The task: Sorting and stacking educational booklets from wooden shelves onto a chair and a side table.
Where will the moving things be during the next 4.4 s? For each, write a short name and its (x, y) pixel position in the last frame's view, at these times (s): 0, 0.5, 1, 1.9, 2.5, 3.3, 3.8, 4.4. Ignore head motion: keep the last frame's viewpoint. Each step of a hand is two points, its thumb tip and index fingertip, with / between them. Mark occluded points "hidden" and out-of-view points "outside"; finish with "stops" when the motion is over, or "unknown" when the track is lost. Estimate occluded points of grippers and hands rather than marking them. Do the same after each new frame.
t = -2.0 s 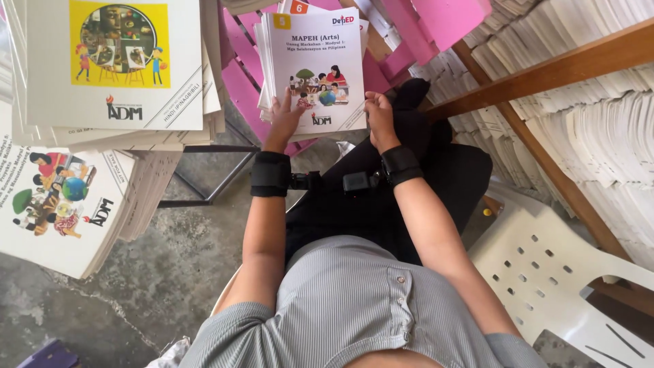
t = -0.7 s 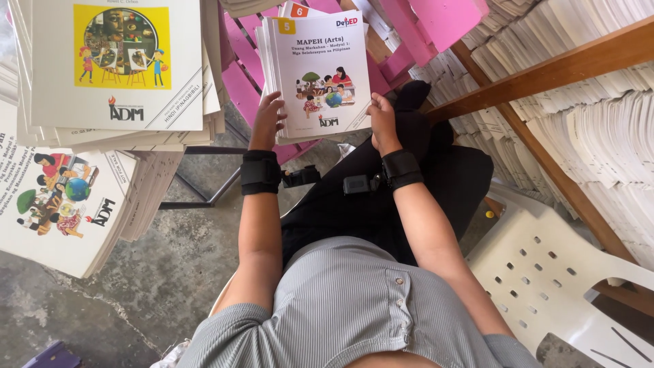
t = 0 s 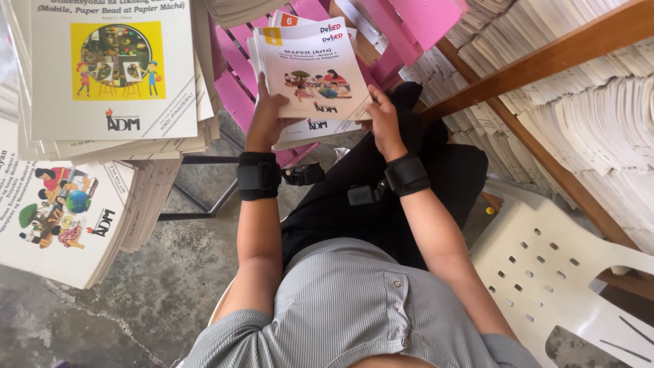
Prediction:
white MAPEH Arts booklet: (317, 78) (428, 119) (601, 237) outside outside outside outside hidden
left hand: (286, 99)/(261, 76) (366, 61)/(387, 89) (591, 178)/(556, 198) outside outside outside outside (449, 102)/(458, 98)
right hand: (367, 105)/(372, 87) (523, 145)/(469, 133) outside/(637, 274) outside outside outside outside (651, 209)/outside

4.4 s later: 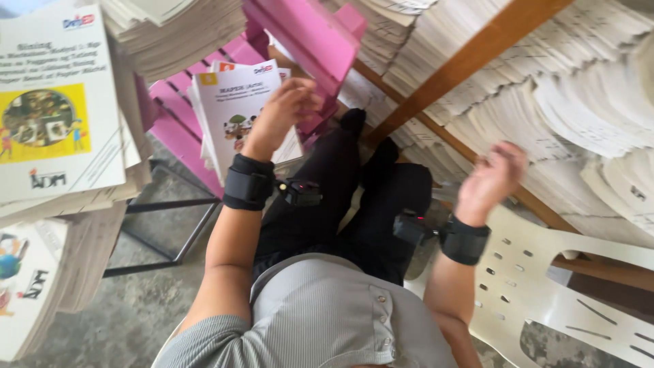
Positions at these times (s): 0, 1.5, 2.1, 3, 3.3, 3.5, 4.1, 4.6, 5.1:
white MAPEH Arts booklet: (245, 114) (232, 108) (233, 105) (260, 118) (291, 115) (347, 114) (526, 212) (640, 324) outside
left hand: (304, 89)/(313, 84) (197, 141)/(195, 133) (201, 134)/(204, 136) (214, 132)/(211, 112) (229, 103)/(250, 100) (291, 75)/(302, 89) (490, 196)/(505, 174) (554, 290)/(589, 277) (575, 248)/(610, 224)
right hand: (494, 152)/(507, 147) (287, 128)/(285, 118) (279, 126)/(287, 115) (308, 121)/(304, 114) (355, 121)/(336, 122) (410, 139)/(390, 130) (513, 252)/(522, 245) (569, 357)/(614, 366) (628, 325)/outside

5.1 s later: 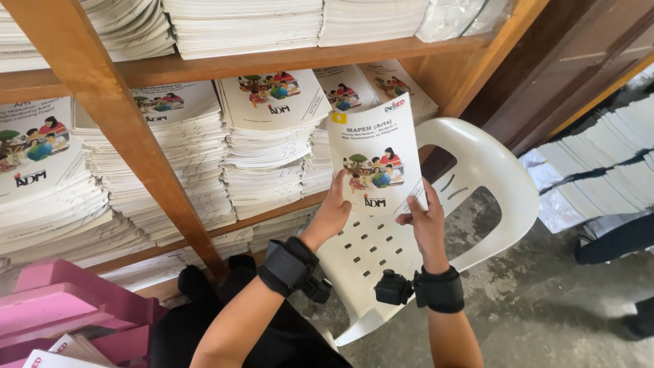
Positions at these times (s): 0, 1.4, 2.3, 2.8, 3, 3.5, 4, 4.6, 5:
white MAPEH Arts booklet: (376, 158) (350, 96) stops
white MAPEH Arts booklet: (56, 361) (56, 361) (56, 361) (56, 361) (56, 361) outside outside outside outside
left hand: (344, 201)/(342, 169) (333, 146)/(324, 138) (99, 349)/(105, 312) outside outside outside outside outside outside
right hand: (413, 199)/(420, 180) (362, 140)/(384, 120) (190, 248)/(175, 223) (94, 345)/(88, 326) (120, 327)/(118, 313) (117, 340)/(111, 330) stops

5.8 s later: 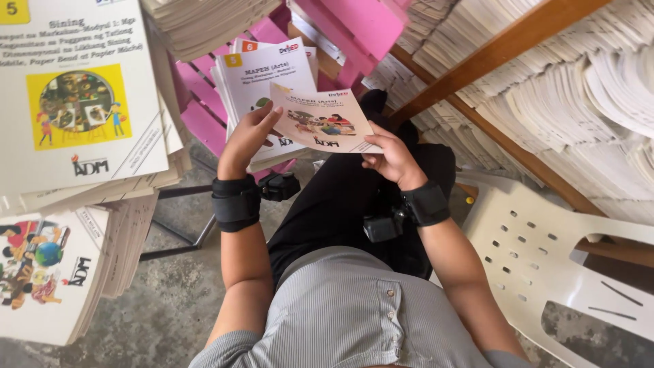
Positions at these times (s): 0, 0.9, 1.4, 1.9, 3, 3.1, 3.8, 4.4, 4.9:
white MAPEH Arts booklet: (323, 120) (499, 215) (653, 315) outside outside outside outside hidden hidden
left hand: (281, 107)/(272, 108) (484, 178)/(464, 169) (563, 273)/(585, 248) (631, 276)/(644, 242) outside outside (496, 168)/(505, 167) (261, 141)/(269, 127) (256, 150)/(252, 135)
right hand: (366, 136)/(367, 117) (519, 259)/(521, 250) (602, 353)/(632, 354) outside outside outside (527, 196)/(526, 184) (378, 129)/(373, 121) (355, 134)/(350, 124)

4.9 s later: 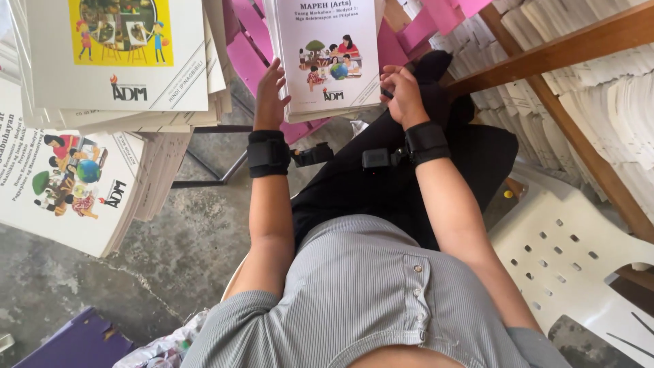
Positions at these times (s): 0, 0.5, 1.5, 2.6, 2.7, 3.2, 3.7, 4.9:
white MAPEH Arts booklet: (328, 49) (322, 49) (326, 52) (323, 48) (322, 46) (336, 49) (400, 89) (641, 334)
left hand: (281, 73)/(280, 60) (295, 78)/(290, 60) (303, 62)/(293, 46) (296, 77)/(283, 47) (290, 66)/(265, 35) (291, 55)/(281, 35) (341, 70)/(356, 57) (603, 282)/(594, 254)
right hand: (389, 80)/(386, 68) (378, 79)/(374, 68) (379, 78)/(375, 68) (378, 83)/(376, 70) (379, 83)/(377, 69) (385, 82)/(379, 67) (441, 127)/(445, 105) (560, 359)/(582, 356)

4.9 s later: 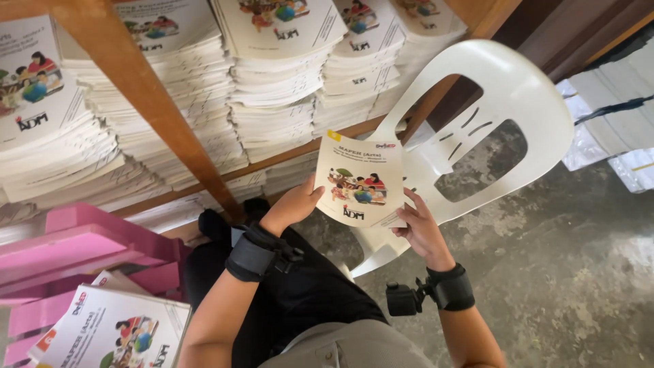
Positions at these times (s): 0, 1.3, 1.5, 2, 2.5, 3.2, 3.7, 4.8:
white MAPEH Arts booklet: (360, 182) (362, 47) (358, 38) (343, 16) (343, 16) hidden hidden hidden
left hand: (325, 186)/(315, 174) (333, 95)/(338, 116) (327, 85)/(338, 99) (334, 85)/(330, 75) (287, 161)/(298, 153) (92, 317)/(90, 298) outside outside
right hand: (401, 212)/(405, 193) (411, 68)/(409, 65) (408, 63)/(408, 62) (383, 72)/(387, 57) (344, 160)/(340, 151) (185, 229)/(175, 225) (123, 283)/(114, 280) (133, 284)/(120, 280)

